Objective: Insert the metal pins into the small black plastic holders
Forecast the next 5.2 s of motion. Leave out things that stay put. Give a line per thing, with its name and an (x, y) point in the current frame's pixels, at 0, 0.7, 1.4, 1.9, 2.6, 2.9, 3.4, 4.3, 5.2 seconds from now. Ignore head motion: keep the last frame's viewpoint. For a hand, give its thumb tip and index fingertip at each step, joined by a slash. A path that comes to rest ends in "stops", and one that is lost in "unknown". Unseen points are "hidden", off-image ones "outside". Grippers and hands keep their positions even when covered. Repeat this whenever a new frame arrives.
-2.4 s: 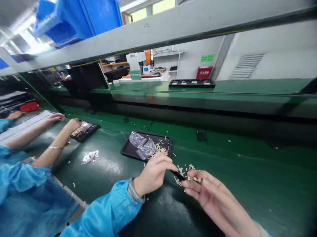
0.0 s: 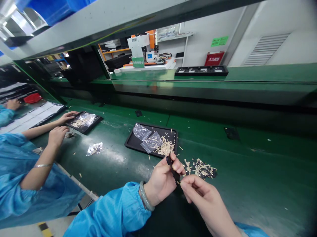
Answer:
small black plastic holder: (174, 170) (176, 170) (174, 167) (173, 169) (180, 172) (185, 172) (184, 173) (184, 175) (190, 156)
left hand: (177, 164)/(174, 160) (178, 160)/(175, 162) (173, 156)/(173, 159) (167, 161)/(171, 162) (175, 159)/(180, 159) (184, 168)/(187, 172) (183, 169)/(186, 174) (181, 171)/(190, 176) (181, 170)/(187, 157)
right hand: (180, 180)/(184, 191) (181, 181)/(184, 192) (184, 178)/(184, 186) (186, 185)/(184, 186) (194, 181)/(185, 179) (193, 178)/(190, 172) (191, 177)/(190, 181) (187, 181)/(193, 190) (201, 158)/(198, 156)

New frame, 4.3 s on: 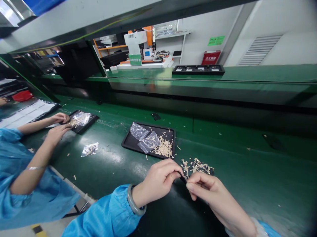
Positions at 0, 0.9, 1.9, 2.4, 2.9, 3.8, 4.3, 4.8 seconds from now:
small black plastic holder: (183, 178) (188, 157) (231, 123) (231, 123) (231, 123) hidden hidden hidden
small metal pin: hidden hidden hidden hidden hidden (180, 167) (174, 164) (172, 155)
left hand: (179, 172)/(188, 177) (178, 171)/(185, 157) (189, 171)/(188, 172) (194, 192)/(189, 189) (190, 188)/(186, 187) (180, 166)/(180, 169) (171, 164)/(175, 167) (166, 158)/(168, 160)
right hand: (185, 182)/(191, 191) (199, 158)/(196, 156) (214, 167)/(208, 164) (213, 170)/(206, 166) (196, 191)/(194, 193) (184, 173)/(182, 172) (179, 170)/(175, 167) (175, 154)/(173, 155)

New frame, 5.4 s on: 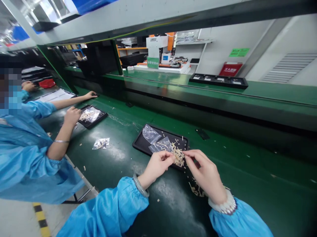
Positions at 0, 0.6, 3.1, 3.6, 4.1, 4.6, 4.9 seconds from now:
small black plastic holder: (130, 104) (130, 104) (141, 104) (160, 107) (226, 213) (208, 204) (205, 203)
left hand: (177, 157)/(175, 161) (177, 160)/(180, 161) (143, 108)/(142, 106) (149, 115)/(151, 110) (196, 177)/(193, 176) (184, 172)/(182, 172) (183, 171)/(181, 173)
right hand: (186, 157)/(181, 154) (182, 162)/(179, 160) unknown

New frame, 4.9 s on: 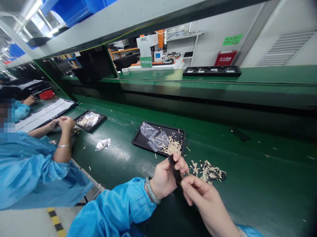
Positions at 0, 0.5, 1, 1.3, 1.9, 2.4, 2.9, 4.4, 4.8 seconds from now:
small black plastic holder: (175, 171) (176, 171) (176, 170) (176, 170) (176, 171) (176, 171) (176, 169) (188, 176) (188, 178)
left hand: (177, 159)/(175, 161) (177, 159)/(176, 164) (175, 155)/(175, 163) (171, 154)/(174, 162) (168, 159)/(173, 164) (168, 159)/(172, 163) (168, 160)/(172, 162) (185, 167)/(188, 172) (185, 169)/(189, 174)
right hand: (181, 180)/(186, 193) (182, 180)/(185, 193) (183, 182)/(184, 191) (185, 182)/(184, 191) (188, 184)/(187, 190) (188, 188)/(186, 190) (185, 196)/(178, 190) (194, 175)/(199, 185) (193, 177)/(200, 190)

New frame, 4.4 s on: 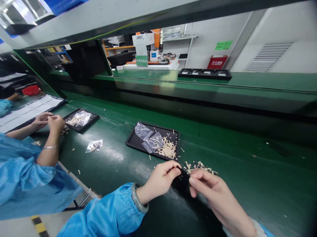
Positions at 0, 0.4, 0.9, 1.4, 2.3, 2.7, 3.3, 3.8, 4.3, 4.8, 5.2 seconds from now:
small black plastic holder: (183, 179) (182, 180) (183, 181) (183, 182) (183, 182) (184, 183) (184, 175) (188, 150) (213, 122) stops
left hand: (179, 169)/(183, 174) (179, 171)/(183, 176) (179, 173)/(183, 178) (181, 174)/(184, 180) (182, 177)/(183, 184) (182, 180)/(183, 187) (178, 169)/(180, 176) (177, 171)/(184, 161) (175, 164)/(179, 162) (196, 182)/(191, 177) (195, 180)/(193, 178)
right hand: (189, 177)/(193, 187) (187, 180)/(194, 193) (187, 184)/(195, 198) (187, 186)/(194, 200) (186, 191)/(195, 200) (186, 199)/(195, 204) (190, 172)/(193, 186) (192, 152)/(194, 158) (199, 167)/(195, 170) (208, 179)/(204, 177) (204, 182)/(199, 178)

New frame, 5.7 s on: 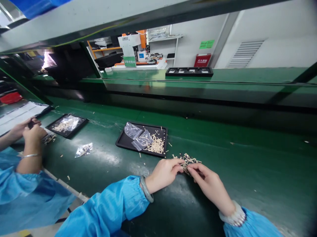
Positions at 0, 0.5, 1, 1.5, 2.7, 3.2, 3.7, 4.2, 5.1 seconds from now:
small metal pin: (185, 167) (181, 168) (165, 154) (158, 149) (160, 140) (155, 145) (155, 148) (155, 149) hidden
left hand: (181, 166)/(186, 163) (181, 166)/(186, 166) (164, 154)/(165, 157) (156, 152)/(159, 151) (153, 143)/(152, 147) (153, 145)/(155, 147) (152, 149)/(156, 149) (152, 149)/(155, 149) (151, 147)/(153, 150)
right hand: (188, 169)/(186, 169) (181, 171)/(180, 176) (167, 157)/(168, 159) (161, 152)/(157, 151) (163, 140)/(161, 140) (157, 148)/(155, 147) (158, 149)/(156, 149) (158, 149)/(155, 149) (164, 144)/(160, 144)

